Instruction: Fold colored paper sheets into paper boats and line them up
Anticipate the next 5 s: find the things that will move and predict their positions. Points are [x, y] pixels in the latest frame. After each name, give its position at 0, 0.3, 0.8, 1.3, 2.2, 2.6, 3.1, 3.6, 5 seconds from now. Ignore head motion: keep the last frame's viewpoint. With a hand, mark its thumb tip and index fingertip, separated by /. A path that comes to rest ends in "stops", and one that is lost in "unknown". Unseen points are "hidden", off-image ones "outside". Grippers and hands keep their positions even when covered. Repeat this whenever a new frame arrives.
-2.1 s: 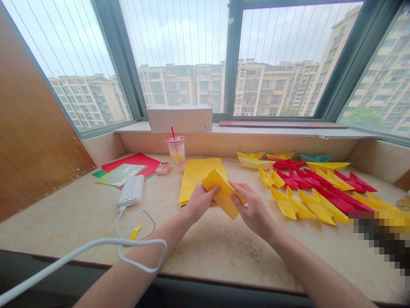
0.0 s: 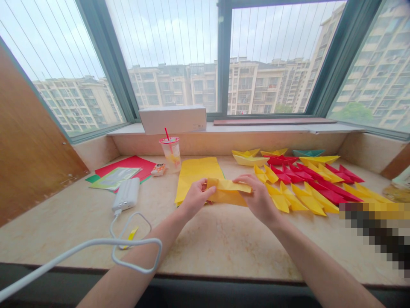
yellow origami paper boat: [227, 192] [220, 192] [226, 194] [224, 210] [220, 187] [219, 186] [216, 193] [216, 190] [220, 192]
left hand: [219, 187]/[216, 184] [212, 183]/[207, 171] [218, 191]/[217, 185] [224, 194]/[223, 201] [212, 178]/[211, 182] [219, 185]/[219, 182] [218, 185]/[221, 183] [218, 186]/[217, 181] [224, 191]/[222, 187]
right hand: [237, 187]/[232, 182] [232, 195]/[223, 192] [240, 193]/[228, 191] [234, 195]/[229, 186] [247, 172]/[241, 166] [229, 190]/[233, 176] [223, 208]/[216, 190] [234, 201]/[221, 188] [230, 188]/[236, 188]

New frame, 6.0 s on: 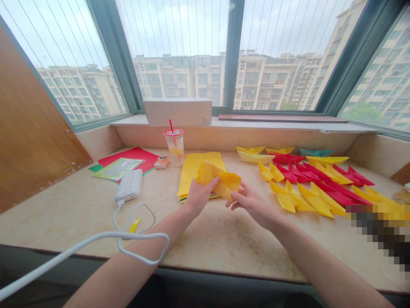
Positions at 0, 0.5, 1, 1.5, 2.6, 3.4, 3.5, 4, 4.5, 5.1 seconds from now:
yellow origami paper boat: [219, 180] [221, 181] [222, 180] [226, 181] [231, 185] [228, 190] [228, 190] [227, 190] [228, 191] [231, 192]
left hand: [221, 178]/[218, 174] [222, 178]/[220, 176] [224, 179]/[223, 178] [225, 181]/[226, 177] [230, 185]/[233, 186] [231, 186]/[232, 187] [231, 186]/[232, 187] [232, 186]/[230, 190] [231, 187]/[231, 190] [226, 181]/[229, 181]
right hand: [230, 192]/[226, 185] [230, 186]/[224, 187] [227, 191]/[224, 188] [228, 192]/[226, 187] [240, 178]/[238, 180] [234, 182]/[242, 169] [235, 181]/[242, 169] [237, 178]/[233, 176] [235, 180]/[232, 177] [238, 180]/[238, 172]

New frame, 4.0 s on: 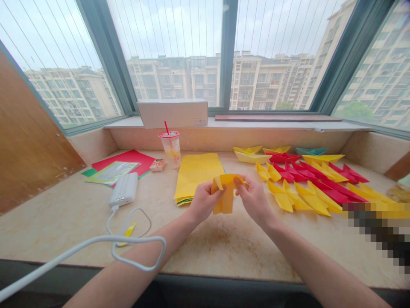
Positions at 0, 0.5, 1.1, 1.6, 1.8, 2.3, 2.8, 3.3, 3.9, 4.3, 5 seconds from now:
yellow origami paper boat: [225, 192] [226, 193] [229, 194] [229, 193] [232, 194] [235, 198] [221, 190] [225, 194] [228, 198] [223, 185] [217, 186]
left hand: [229, 188]/[228, 192] [229, 189]/[229, 192] [223, 183]/[227, 183] [218, 183]/[221, 178] [217, 183]/[222, 184] [229, 192]/[226, 189] [218, 180]/[216, 182] [224, 186]/[222, 187] [232, 195]/[232, 196] [223, 182]/[222, 181] [220, 179]/[223, 184]
right hand: [234, 179]/[231, 177] [232, 182]/[229, 179] [235, 182]/[235, 173] [242, 184]/[234, 181] [243, 179]/[235, 178] [238, 182]/[238, 175] [233, 202]/[226, 181] [235, 194]/[227, 191] [232, 189]/[232, 175] [229, 192]/[227, 184] [227, 192]/[222, 182]

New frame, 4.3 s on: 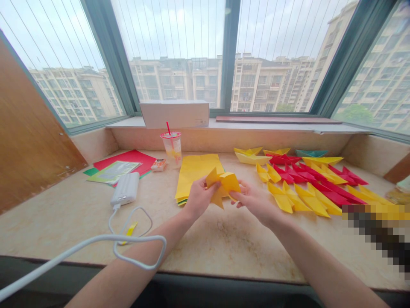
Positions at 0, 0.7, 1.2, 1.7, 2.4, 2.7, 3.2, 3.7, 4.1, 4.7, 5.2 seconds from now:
yellow origami paper boat: [224, 186] [218, 186] [221, 186] [219, 186] [224, 186] [225, 187] [226, 185] [229, 184] [227, 188] [229, 194] [227, 193]
left hand: [223, 182]/[222, 181] [221, 179]/[224, 184] [221, 181]/[228, 184] [217, 177]/[222, 182] [225, 183]/[219, 173] [227, 188]/[221, 170] [224, 183]/[222, 172] [223, 184]/[221, 175] [225, 193]/[223, 180] [225, 199]/[228, 194] [224, 194]/[225, 196]
right hand: [229, 193]/[227, 184] [227, 192]/[222, 183] [228, 191]/[221, 186] [223, 197]/[220, 192] [225, 197]/[223, 180] [227, 196]/[222, 181] [229, 197]/[225, 179] [231, 191]/[230, 180] [232, 194]/[228, 185] [231, 198]/[227, 190] [233, 193]/[230, 193]

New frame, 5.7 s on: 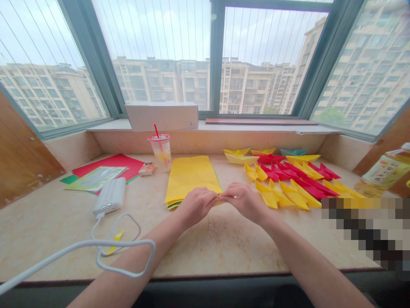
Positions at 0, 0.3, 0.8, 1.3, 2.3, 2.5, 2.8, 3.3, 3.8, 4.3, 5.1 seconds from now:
yellow origami paper boat: [219, 198] [218, 199] [218, 197] [219, 193] [214, 195] [214, 196] [216, 193] [213, 193] [211, 196] [209, 191] [241, 188]
left hand: [218, 198]/[215, 203] [214, 195]/[211, 202] [214, 193]/[208, 203] [214, 192]/[205, 202] [214, 202]/[210, 197] [214, 203]/[209, 199] [214, 195]/[213, 187] [214, 197]/[215, 199] [213, 195]/[215, 198] [211, 188]/[213, 181] [208, 187]/[210, 189]
right hand: [220, 196]/[218, 200] [222, 191]/[221, 194] [222, 189]/[222, 192] [221, 190]/[222, 192] [222, 197]/[219, 192] [223, 198]/[222, 198] [223, 197]/[222, 198] [221, 200]/[219, 202] [219, 198]/[216, 194] [222, 193]/[218, 191] [248, 188]/[248, 189]

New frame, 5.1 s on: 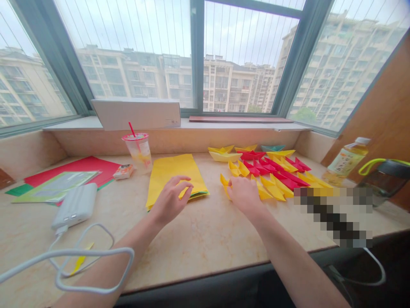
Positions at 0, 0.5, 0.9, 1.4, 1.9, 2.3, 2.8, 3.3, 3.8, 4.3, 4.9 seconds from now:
stack of yellow and green paper: [176, 175] [176, 175] [176, 178] [173, 176] [164, 183] [145, 213] [120, 223] [130, 233] stops
creased yellow paper sheet: hidden hidden hidden hidden hidden hidden [122, 214] [124, 210] [142, 179] [192, 175] [191, 179]
left hand: [191, 189]/[193, 190] [192, 190]/[193, 191] [191, 200]/[191, 191] [183, 190]/[186, 194] [164, 203]/[172, 200] [138, 249]/[145, 245] [114, 254]/[127, 251] [124, 233]/[132, 230] [121, 259]/[135, 243] [151, 148]/[171, 151] [166, 162]/[170, 153]
right hand: [231, 186]/[232, 187] [231, 182]/[231, 179] [219, 181]/[214, 179] [216, 184]/[211, 182] [207, 186]/[203, 187] [179, 209]/[179, 205] [165, 215]/[158, 207] [164, 215]/[153, 218] [185, 175]/[182, 178] [234, 177]/[224, 170] [214, 169]/[213, 159]

